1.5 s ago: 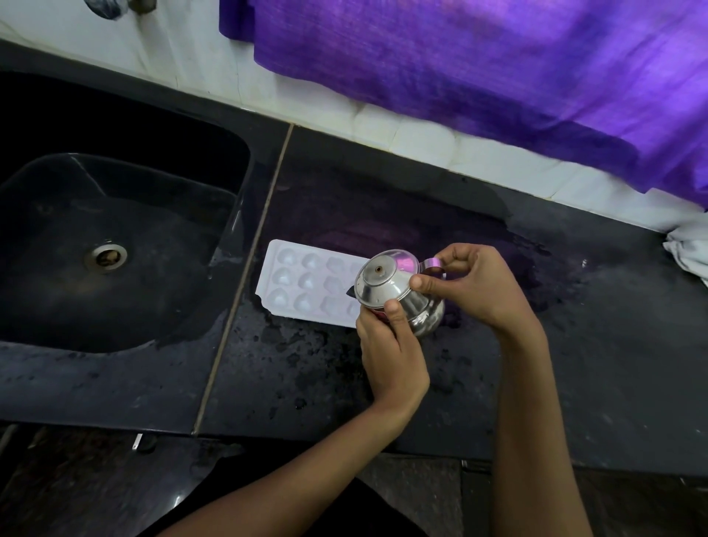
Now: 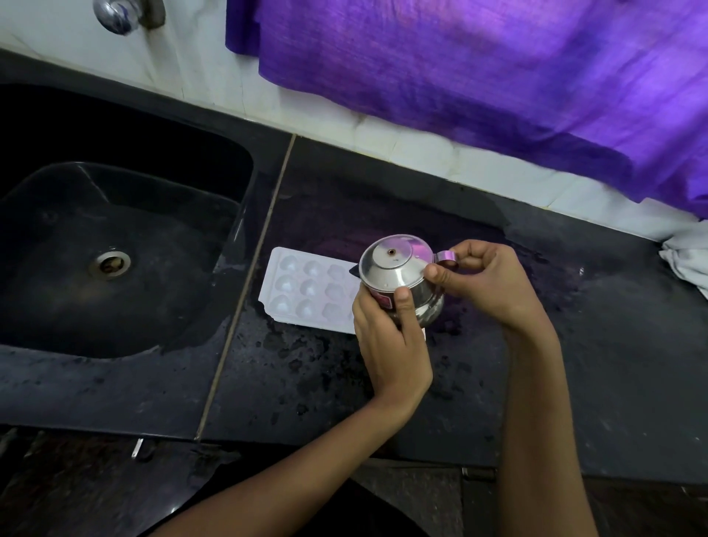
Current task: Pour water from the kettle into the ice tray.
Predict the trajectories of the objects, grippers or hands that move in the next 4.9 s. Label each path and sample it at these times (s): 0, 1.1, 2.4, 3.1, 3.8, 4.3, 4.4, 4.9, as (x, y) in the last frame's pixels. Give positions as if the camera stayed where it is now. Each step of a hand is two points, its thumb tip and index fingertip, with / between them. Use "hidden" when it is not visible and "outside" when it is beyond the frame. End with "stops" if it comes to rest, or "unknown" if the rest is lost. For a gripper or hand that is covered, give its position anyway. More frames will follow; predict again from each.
small steel kettle: (402, 279) (373, 258) (374, 267) (376, 274) (371, 273) (370, 289) (370, 289) (368, 283)
left hand: (409, 283)/(380, 270) (362, 254)/(366, 260) (366, 267)/(365, 268) (365, 272)/(368, 275) (367, 271)/(360, 265) (357, 296)/(360, 291) (358, 296)/(360, 291) (366, 291)/(352, 274)
right hand: (424, 273)/(433, 269) (373, 237)/(394, 238) (376, 251)/(396, 246) (376, 256)/(398, 252) (376, 263)/(396, 259) (369, 280)/(388, 271) (370, 279)/(389, 271) (375, 276)/(394, 270)

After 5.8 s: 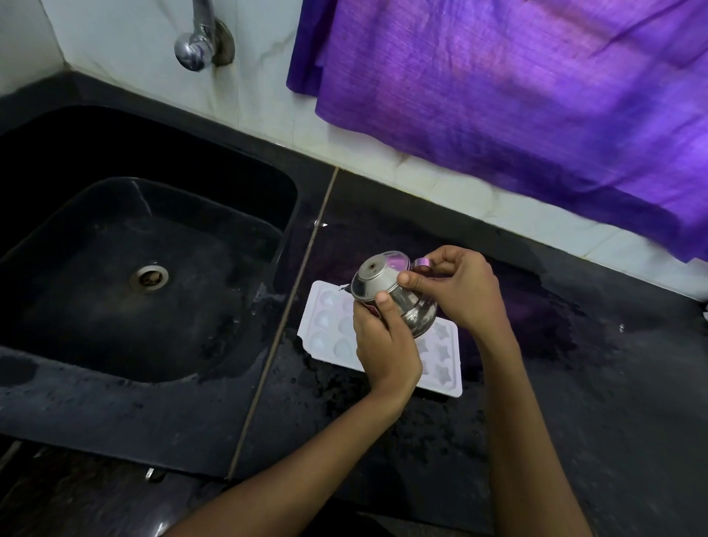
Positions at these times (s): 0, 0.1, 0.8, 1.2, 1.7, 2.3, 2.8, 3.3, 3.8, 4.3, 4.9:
small steel kettle: (394, 291) (392, 293) (396, 291) (398, 289) (394, 313) (395, 311) (396, 318) (392, 328) (393, 330) (392, 326) (394, 295)
left hand: (380, 291)/(383, 290) (379, 291)/(384, 292) (382, 288)/(382, 283) (388, 293)/(380, 282) (377, 314)/(385, 313) (382, 313)/(382, 305) (393, 330)/(371, 305) (378, 335)/(369, 323) (378, 337)/(370, 323) (387, 337)/(365, 313) (406, 308)/(358, 280)
right hand: (393, 275)/(414, 272) (391, 275)/(412, 272) (398, 276)/(418, 273) (404, 282)/(425, 278) (389, 296)/(412, 289) (394, 298)/(414, 289) (406, 316)/(420, 303) (390, 320)/(412, 307) (390, 324)/(412, 309) (400, 326)/(417, 310) (421, 299)/(430, 290)

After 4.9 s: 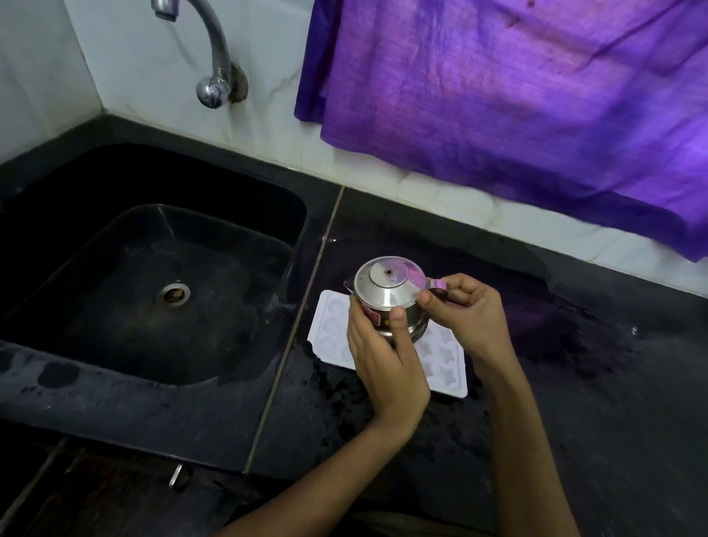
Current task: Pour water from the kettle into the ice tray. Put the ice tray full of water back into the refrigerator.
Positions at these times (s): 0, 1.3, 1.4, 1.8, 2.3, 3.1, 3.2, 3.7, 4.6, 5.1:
small steel kettle: (393, 297) (374, 216) (373, 214) (372, 215) (372, 218) (372, 218) (372, 218) (372, 218) (372, 218) hidden
white ice tray: (387, 344) (387, 344) (387, 344) (387, 344) (387, 344) (390, 342) (390, 342) (387, 344) (267, 438) outside
left hand: (402, 307)/(360, 285) (375, 223)/(347, 203) (374, 222)/(346, 202) (374, 225)/(344, 202) (348, 249)/(319, 229) (309, 321)/(311, 306) (308, 326)/(312, 310) (303, 332)/(308, 315) outside/(121, 495) outside
right hand: (417, 299)/(425, 291) (387, 219)/(399, 216) (386, 218)/(398, 216) (386, 219)/(396, 214) (444, 266)/(445, 256) (460, 367)/(457, 349) (460, 370)/(456, 349) (456, 372)/(453, 348) (355, 393)/(338, 361) outside

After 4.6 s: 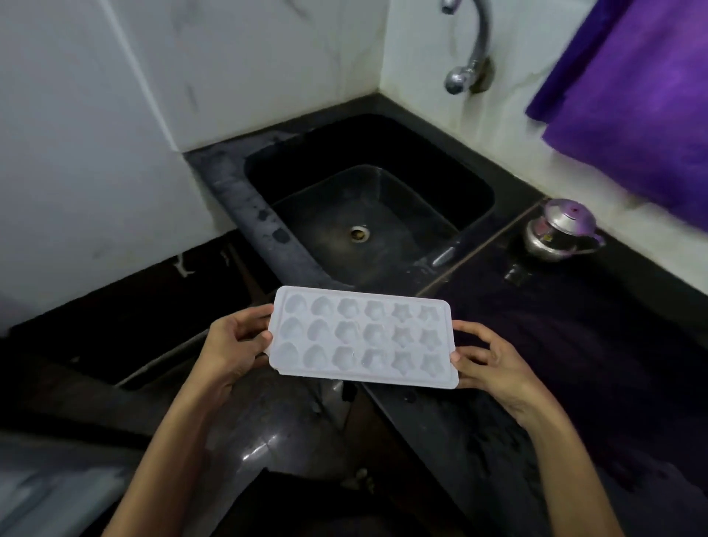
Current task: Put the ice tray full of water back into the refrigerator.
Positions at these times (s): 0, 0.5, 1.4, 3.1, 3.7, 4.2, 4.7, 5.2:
white ice tray: (363, 337) (199, 464) outside hidden hidden hidden hidden hidden
left hand: (269, 335)/(276, 310) outside/(53, 525) unknown
right hand: (445, 357)/(446, 325) (299, 423)/(285, 385) outside unknown

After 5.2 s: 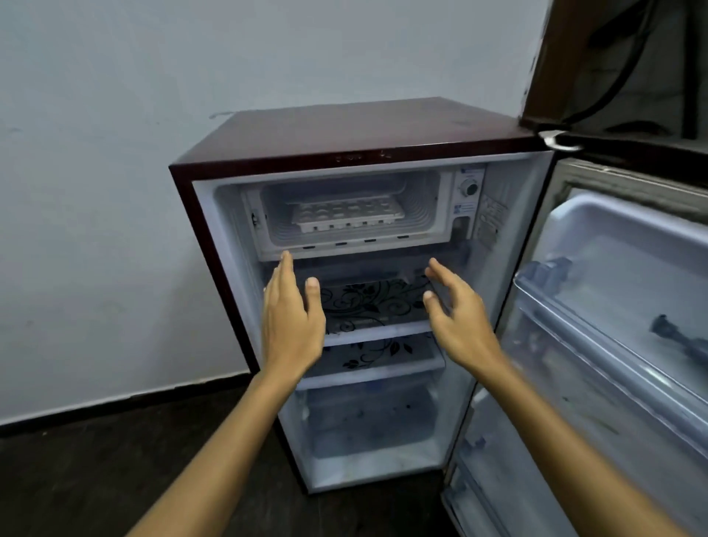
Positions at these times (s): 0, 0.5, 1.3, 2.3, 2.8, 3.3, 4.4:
maroon refrigerator door: (603, 365) (603, 365) (577, 407) (546, 422) (445, 379) (417, 357) (421, 294)
left hand: (310, 277)/(283, 250) (454, 520)/(383, 422) unknown
right hand: (426, 290)/(430, 254) outside outside outside outside outside (232, 349)/(236, 310)

